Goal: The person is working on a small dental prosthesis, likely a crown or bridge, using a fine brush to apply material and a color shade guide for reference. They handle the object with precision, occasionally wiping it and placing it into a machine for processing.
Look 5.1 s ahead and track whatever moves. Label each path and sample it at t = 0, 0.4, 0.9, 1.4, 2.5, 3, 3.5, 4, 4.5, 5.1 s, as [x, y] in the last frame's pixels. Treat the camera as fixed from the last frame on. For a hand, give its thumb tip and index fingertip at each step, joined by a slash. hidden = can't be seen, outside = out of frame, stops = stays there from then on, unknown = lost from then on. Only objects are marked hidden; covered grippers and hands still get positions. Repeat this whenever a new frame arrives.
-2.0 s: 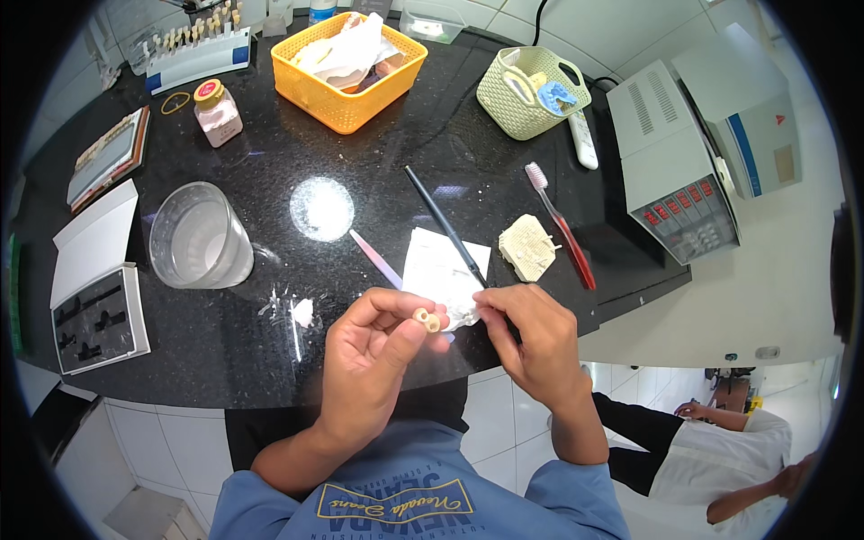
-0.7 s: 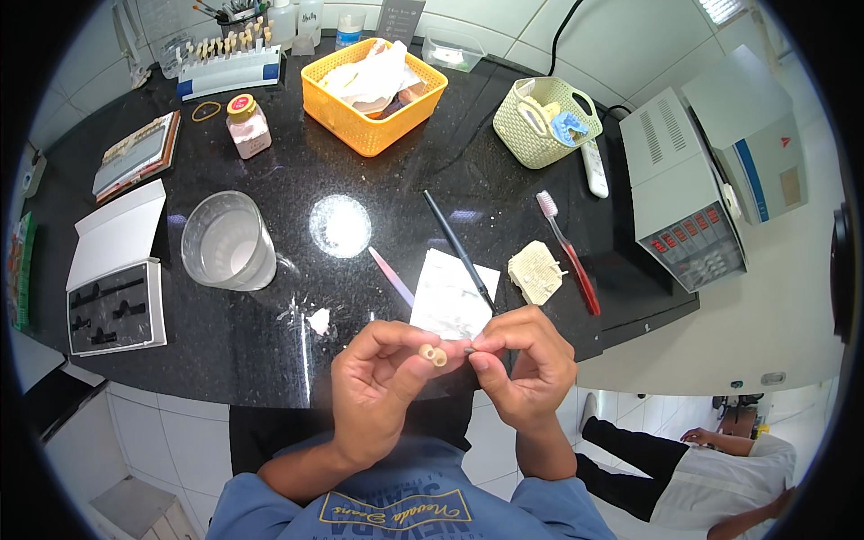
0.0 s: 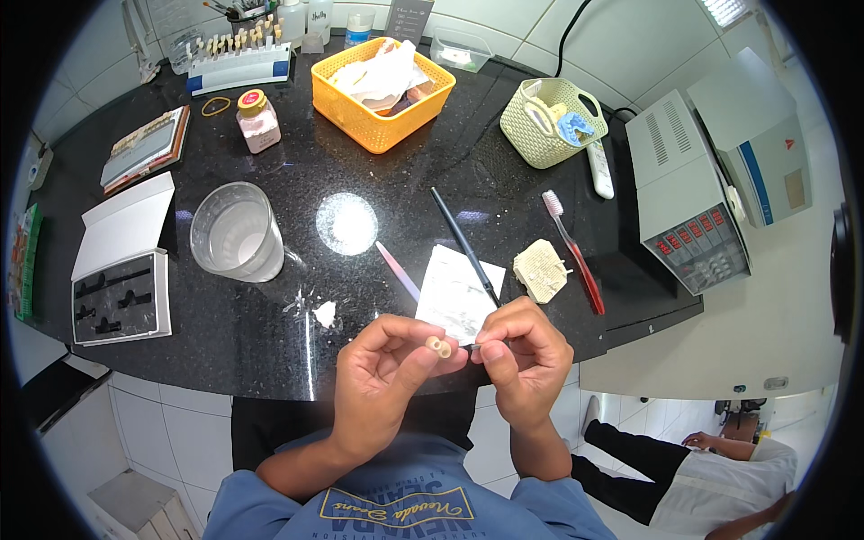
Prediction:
small two-tooth dental bridge: [439, 347] [437, 350] [437, 356] [429, 348] [430, 345] [432, 350] [432, 356] [420, 360] [403, 321] [406, 325]
tiny metal implant abutment: [475, 348] [474, 355] [462, 356] [456, 359] [453, 339] [455, 344] [455, 351] [465, 370] [443, 354] [439, 345]
left hand: [431, 347]/[435, 332] [429, 352]/[438, 338] [429, 358]/[435, 340] [412, 349]/[429, 334] [413, 352]/[421, 334] [418, 361]/[422, 339] [420, 367]/[422, 346] [400, 361]/[412, 346] [384, 322]/[399, 306] [390, 328]/[398, 309]
right hand: [478, 341]/[481, 343] [475, 349]/[486, 344] [465, 352]/[474, 346] [456, 355]/[469, 349] [448, 334]/[461, 327] [449, 338]/[461, 334] [447, 346]/[461, 339] [462, 366]/[477, 357] [438, 353]/[455, 342] [432, 340]/[449, 330]

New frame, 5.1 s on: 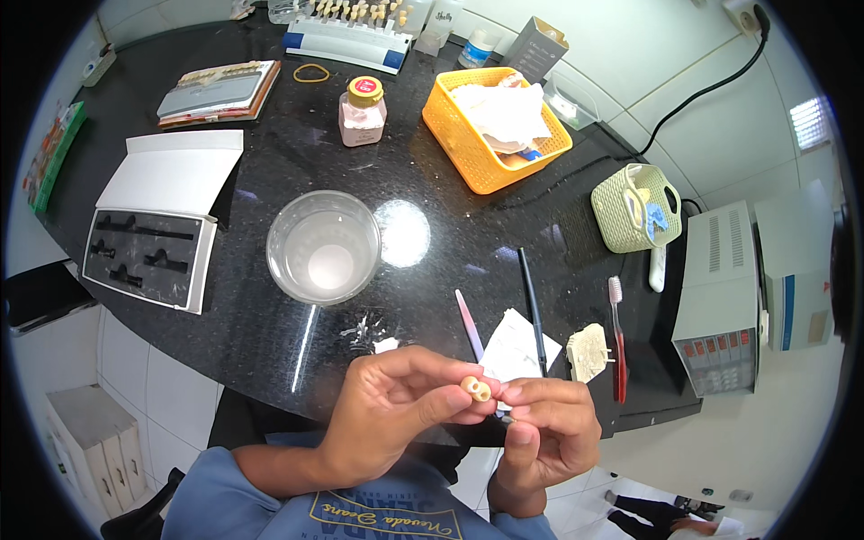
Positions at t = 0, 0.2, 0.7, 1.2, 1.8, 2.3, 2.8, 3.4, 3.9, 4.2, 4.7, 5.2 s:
small two-tooth dental bridge: [475, 389] [472, 391] [464, 399] [468, 407] [467, 407] [468, 407] [469, 410] [437, 337] [459, 332] [466, 329] stops
tiny metal implant abutment: [506, 420] [498, 412] [484, 413] [478, 418] [474, 419] [474, 419] [474, 422] hidden hidden hidden hidden hidden
left hand: [460, 389]/[469, 371] [459, 402]/[465, 376] [454, 411]/[445, 390] [458, 421]/[446, 403] [457, 425]/[450, 402] [458, 424]/[451, 401] [462, 428]/[445, 406] [434, 358]/[416, 333] [448, 352]/[443, 322] [458, 349]/[452, 320] [467, 352]/[461, 321] [459, 348]/[454, 327]
right hand: [502, 414]/[518, 407] [495, 406]/[512, 401] [478, 409]/[498, 401] [472, 416]/[491, 405] [464, 416]/[487, 407] [460, 417]/[485, 406] [457, 423]/[491, 404] [537, 487]/[528, 476] [379, 434]/[377, 414] [397, 443]/[391, 421] [397, 430]/[392, 422] [414, 444]/[402, 428]

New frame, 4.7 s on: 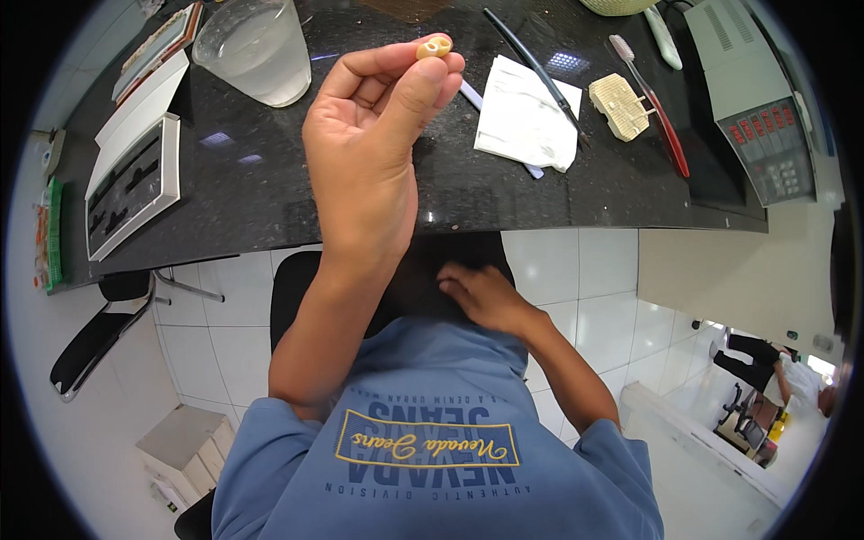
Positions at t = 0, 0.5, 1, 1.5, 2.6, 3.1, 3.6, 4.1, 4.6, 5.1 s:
small two-tooth dental bridge: [433, 49] [435, 61] [438, 77] [454, 70] [461, 8] [469, 15] [475, 14] stops
left hand: [435, 64]/[419, 47] [431, 75]/[419, 63] [434, 89]/[420, 78] [449, 75]/[432, 69] [453, 18]/[442, 7] [457, 24]/[449, 13] [467, 33]/[452, 7] [474, 25]/[447, 8] stops
right hand: [450, 286]/[442, 279] [475, 301]/[456, 285] [480, 298]/[470, 279] [529, 253]/[525, 233] [503, 20]/outside [494, 28]/outside [491, 42]/outside stops

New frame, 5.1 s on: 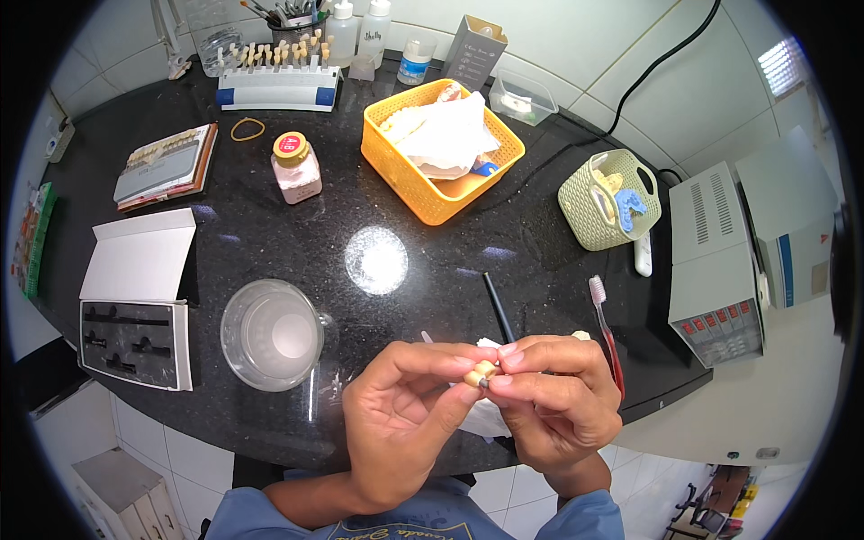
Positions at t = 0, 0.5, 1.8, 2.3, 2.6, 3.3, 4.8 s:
small two-tooth dental bridge: [479, 373] hidden hidden [481, 372] [477, 375] [477, 377] [446, 453]
tiny metal implant abutment: [483, 383] hidden [483, 383] [483, 383] [475, 380] [482, 383] [444, 449]

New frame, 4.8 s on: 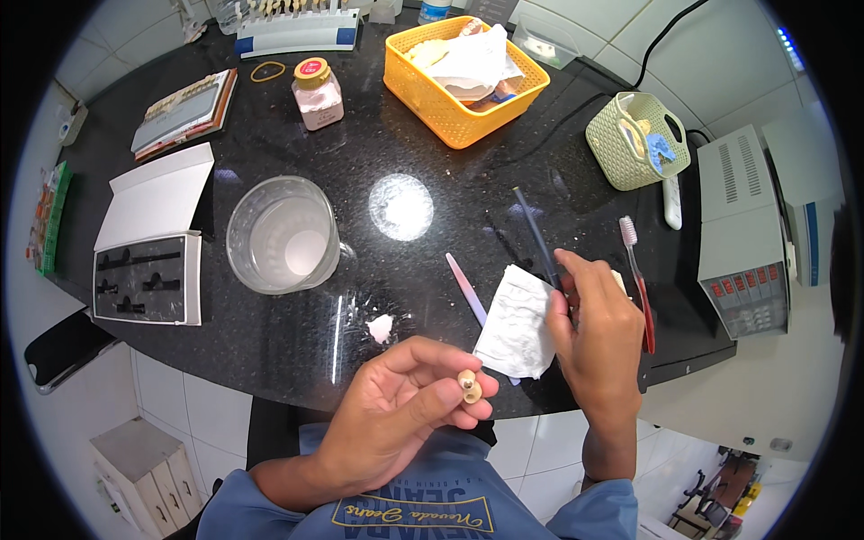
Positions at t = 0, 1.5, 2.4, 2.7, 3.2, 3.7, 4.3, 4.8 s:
small two-tooth dental bridge: [468, 386] [387, 408] [387, 407] [387, 407] [379, 403] [411, 395] stops
tiny metal implant abutment: [467, 382] [383, 410] [387, 407] [386, 406] [375, 403] [414, 404] [412, 398] [415, 406]
dark-handled fine brush: [543, 247] [466, 462] [455, 454] [455, 454] [619, 361] [546, 275] [510, 271] [510, 271]
left hand: [448, 375]/[467, 359] [365, 404]/[380, 382] [368, 408]/[384, 385] [369, 403]/[384, 385] [363, 401]/[368, 380] [409, 408]/[393, 392] stops
right hand: [562, 296]/[566, 263] [420, 444]/[445, 420] [404, 438]/[420, 425] [403, 436]/[420, 425] [549, 368]/[565, 337] [540, 332]/[555, 283] [499, 368]/[508, 359] [426, 412]/[431, 403]

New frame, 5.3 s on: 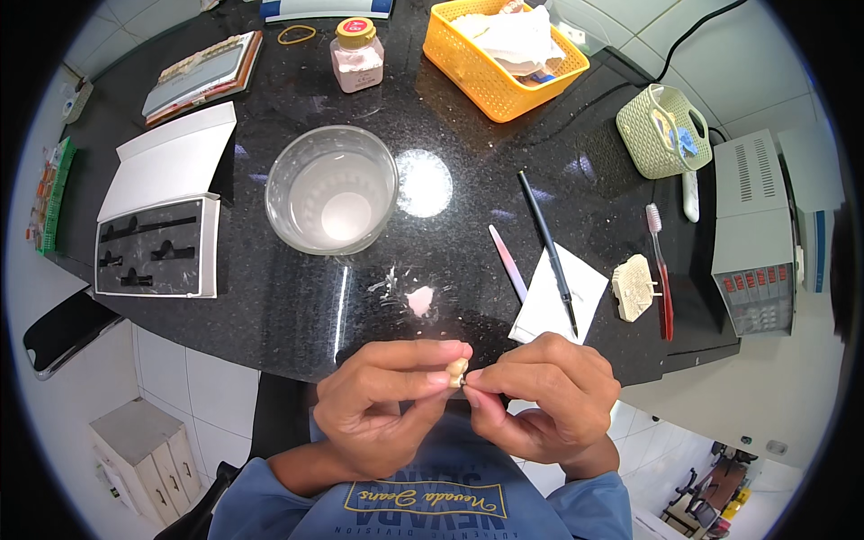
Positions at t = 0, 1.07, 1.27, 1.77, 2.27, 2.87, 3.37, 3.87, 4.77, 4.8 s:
small two-tooth dental bridge: [456, 371] [458, 372] [458, 372] [437, 363] [491, 352] [524, 369] [542, 355] [672, 322] [640, 301] [640, 301]
tiny metal implant abutment: [462, 382] [464, 383] [464, 384] [578, 320] [551, 303] stops
right hand: [471, 386]/[477, 373] [473, 385]/[479, 373] [473, 385]/[480, 374] [578, 323]/[587, 322] [580, 318]/[583, 306] [547, 362]/[525, 353] [565, 356]/[546, 340] [676, 330]/[675, 319] [641, 308]/[648, 303] [640, 308]/[649, 303]

